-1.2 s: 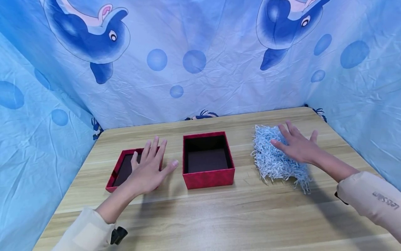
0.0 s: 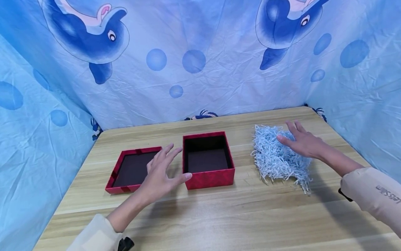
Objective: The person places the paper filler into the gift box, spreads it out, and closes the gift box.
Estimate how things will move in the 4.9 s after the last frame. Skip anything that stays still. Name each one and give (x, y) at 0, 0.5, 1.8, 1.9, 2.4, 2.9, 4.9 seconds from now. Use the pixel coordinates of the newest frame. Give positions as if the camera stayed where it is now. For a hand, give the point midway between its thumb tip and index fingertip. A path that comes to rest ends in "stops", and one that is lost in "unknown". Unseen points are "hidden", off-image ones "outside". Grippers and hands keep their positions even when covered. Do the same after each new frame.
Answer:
light blue shredded paper filler: (281, 155) (281, 155) (281, 155) (278, 155) (276, 156) (276, 156) (280, 146)
right hand: (282, 128) (278, 131) (270, 147) (269, 148) (270, 151) (270, 151) (281, 137)

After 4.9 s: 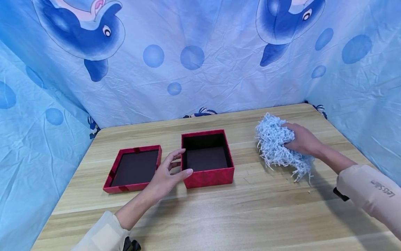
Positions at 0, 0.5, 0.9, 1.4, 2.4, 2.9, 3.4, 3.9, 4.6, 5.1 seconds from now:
light blue shredded paper filler: (280, 145) (279, 143) (276, 140) (269, 137) (237, 134) (221, 137) (207, 141) (203, 146) (200, 151) (198, 155)
right hand: (282, 136) (282, 132) (279, 130) (272, 126) (240, 123) (224, 126) (210, 130) (204, 135) (200, 142) (198, 148)

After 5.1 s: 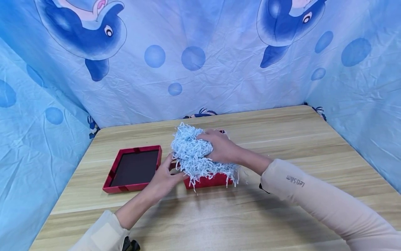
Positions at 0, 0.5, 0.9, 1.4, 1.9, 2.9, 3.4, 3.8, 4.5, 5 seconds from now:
right hand: (198, 149) (197, 152) (195, 148) (185, 149) (190, 157) (190, 147) (188, 153) (189, 158) (189, 159) (199, 156)

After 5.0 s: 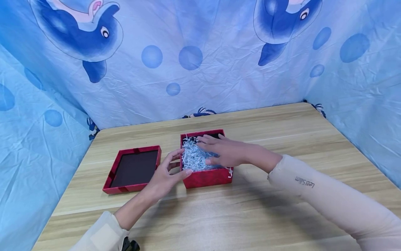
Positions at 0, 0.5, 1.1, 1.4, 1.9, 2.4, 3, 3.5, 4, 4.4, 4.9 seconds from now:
right hand: (197, 155) (208, 156) (213, 158) (211, 155) (206, 158) (205, 151) (212, 164) (203, 157) (202, 158) (199, 150) (199, 146)

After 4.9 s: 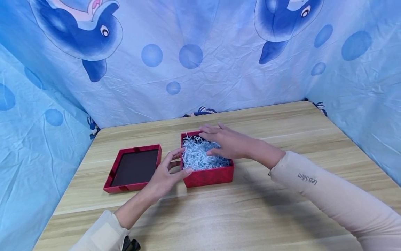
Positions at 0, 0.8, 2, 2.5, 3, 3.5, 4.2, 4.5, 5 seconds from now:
left hand: (183, 159) (183, 160) (169, 152) (138, 140) (119, 141) (101, 144) (101, 151) (103, 154) (106, 156)
right hand: (199, 145) (199, 146) (187, 142) (178, 138) (165, 143) (149, 146) (142, 158) (145, 161) (147, 161)

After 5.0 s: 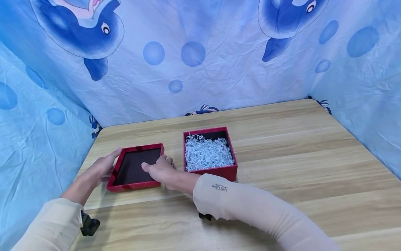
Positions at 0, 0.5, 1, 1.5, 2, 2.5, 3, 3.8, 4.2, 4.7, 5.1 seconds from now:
red gift box lid: (136, 167) (136, 167) (136, 167) (136, 166) (132, 162) (135, 144) (149, 135) (198, 128) (206, 128) (207, 129) (204, 125)
left hand: (108, 155) (113, 157) (114, 156) (114, 156) (110, 152) (115, 133) (125, 125) (169, 121) (177, 121) (179, 123) (178, 118)
right hand: (149, 161) (148, 163) (148, 162) (146, 162) (144, 156) (150, 139) (164, 125) (215, 116) (221, 119) (223, 122) (222, 116)

